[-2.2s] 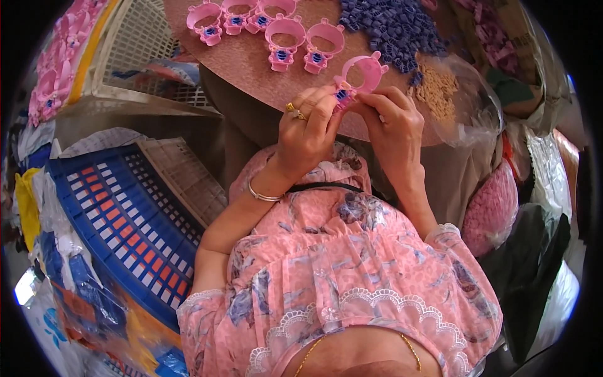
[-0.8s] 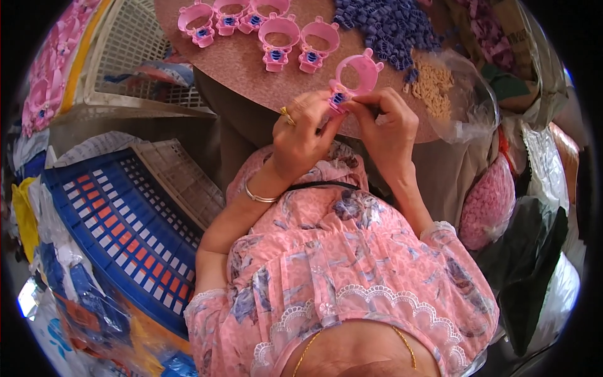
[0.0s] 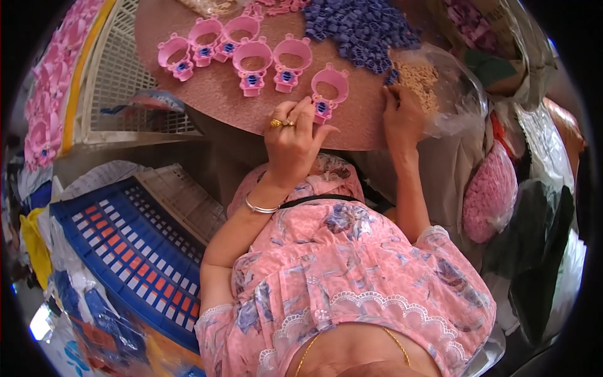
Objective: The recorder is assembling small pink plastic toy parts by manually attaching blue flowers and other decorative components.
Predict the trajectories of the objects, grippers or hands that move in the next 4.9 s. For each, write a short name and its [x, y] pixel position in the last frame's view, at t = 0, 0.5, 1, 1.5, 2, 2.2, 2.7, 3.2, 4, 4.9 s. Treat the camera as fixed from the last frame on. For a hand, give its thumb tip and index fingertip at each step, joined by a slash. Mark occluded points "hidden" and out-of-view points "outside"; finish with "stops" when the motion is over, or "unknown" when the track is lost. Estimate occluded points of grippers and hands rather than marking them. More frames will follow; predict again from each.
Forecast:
pink bear-shaped toy frame with blue flower: [291, 62] [291, 62] [301, 60] [310, 65] [311, 67] [321, 73] [293, 65] [298, 68] stops
pink bear-shaped toy frame with blue flower: [252, 65] [252, 65] [252, 65] [252, 65] [252, 65] [252, 65] [252, 65] [254, 61] [281, 71] [282, 73]
left hand: [333, 129]/[314, 104] [296, 93]/[283, 81] [291, 91]/[286, 72] [301, 98]/[293, 89] [301, 102]/[286, 93] [308, 108]/[296, 100] [297, 97]/[283, 83] [264, 86]/[243, 77] [278, 105]/[260, 93] [282, 109]/[264, 102]
right hand: [387, 93]/[393, 87] [372, 87]/[370, 79] [329, 79]/[323, 71] [317, 87]/[320, 74] [311, 91]/[344, 51] [308, 93]/[337, 56] [394, 89]/[400, 85] [414, 82]/[412, 75] [300, 88]/[297, 79] [301, 97]/[302, 89]

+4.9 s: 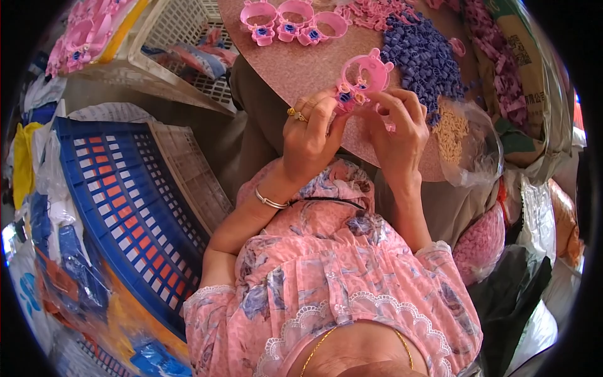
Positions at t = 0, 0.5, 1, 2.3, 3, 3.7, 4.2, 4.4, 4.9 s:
pink bear-shaped toy frame with blue flower: [361, 80] [363, 82] [360, 81] [367, 89] [364, 87] [340, 77] [348, 66] stops
left hand: [345, 110]/[336, 98] [348, 115]/[340, 102] [346, 114]/[334, 96] [349, 121]/[339, 103] [346, 122]/[333, 90] [333, 105]/[323, 78] [306, 60]/[306, 44] [302, 50]/[305, 45] [306, 65]/[299, 58]
right hand: [365, 107]/[371, 101] [357, 105]/[368, 103] [372, 103]/[381, 108] [360, 103]/[386, 75] [361, 104]/[375, 75] [384, 91]/[395, 68] [388, 42]/[386, 35] [363, 24]/[360, 19] [311, 1]/outside

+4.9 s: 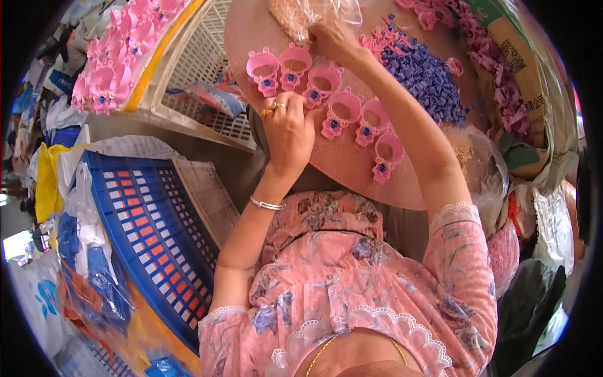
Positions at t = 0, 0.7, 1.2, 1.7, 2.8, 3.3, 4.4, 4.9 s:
pink bear-shaped toy frame with blue flower: [322, 82] [325, 88] [332, 102] [336, 107] [324, 106] [309, 113] [314, 112] [315, 111]
left hand: [311, 110]/[304, 104] [318, 121]/[311, 109] [326, 136]/[318, 128] [331, 143]/[320, 139] [325, 142]/[311, 137] [314, 139]/[298, 129] [316, 140]/[297, 131] [320, 140]/[302, 129]
right hand: [313, 42]/[316, 38] [351, 111]/[349, 101] [339, 128]/[344, 122] [333, 135]/[348, 130] [357, 128]/[354, 120] [392, 72]/[393, 61] [446, 151]/[449, 148] [451, 147]/[456, 142]

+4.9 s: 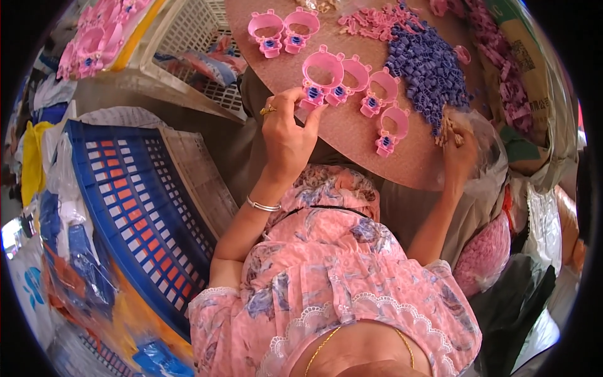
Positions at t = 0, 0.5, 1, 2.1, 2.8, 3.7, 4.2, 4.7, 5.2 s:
pink bear-shaped toy frame with blue flower: [320, 75] [352, 88] [352, 92] [358, 96] [354, 97] [349, 92] [314, 71] [315, 65] [315, 65]
left hand: [321, 107]/[304, 94] [338, 119]/[331, 105] [341, 124]/[331, 111] [341, 124]/[338, 115] [344, 129]/[338, 122] [336, 122]/[320, 102] [311, 91]/[292, 77] [288, 59]/[279, 54] [294, 53]/[282, 43]
right hand: [452, 130]/[457, 127] [366, 114]/[369, 106] [364, 117]/[369, 101] [371, 117]/[364, 107] [354, 116]/[362, 114] [359, 94]/[369, 71] [362, 28]/[358, 22] [456, 111]/[455, 107] [462, 128]/[464, 128]

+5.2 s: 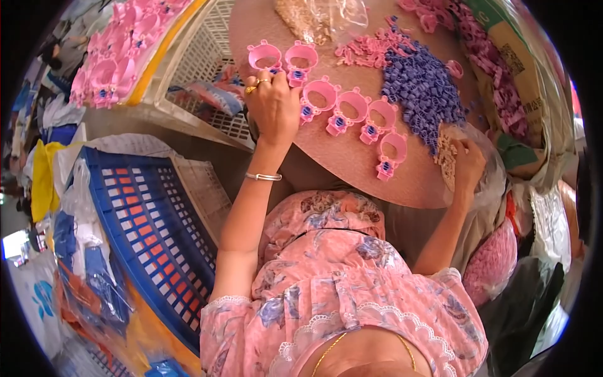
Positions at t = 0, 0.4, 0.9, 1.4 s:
left hand: [295, 85]/[284, 77] [295, 82]/[296, 76] [292, 94]/[286, 89] [299, 93]/[288, 80]
right hand: [459, 141]/[461, 141] [436, 110]/[428, 102] [313, 73]/[307, 66] [315, 68]/[305, 63]

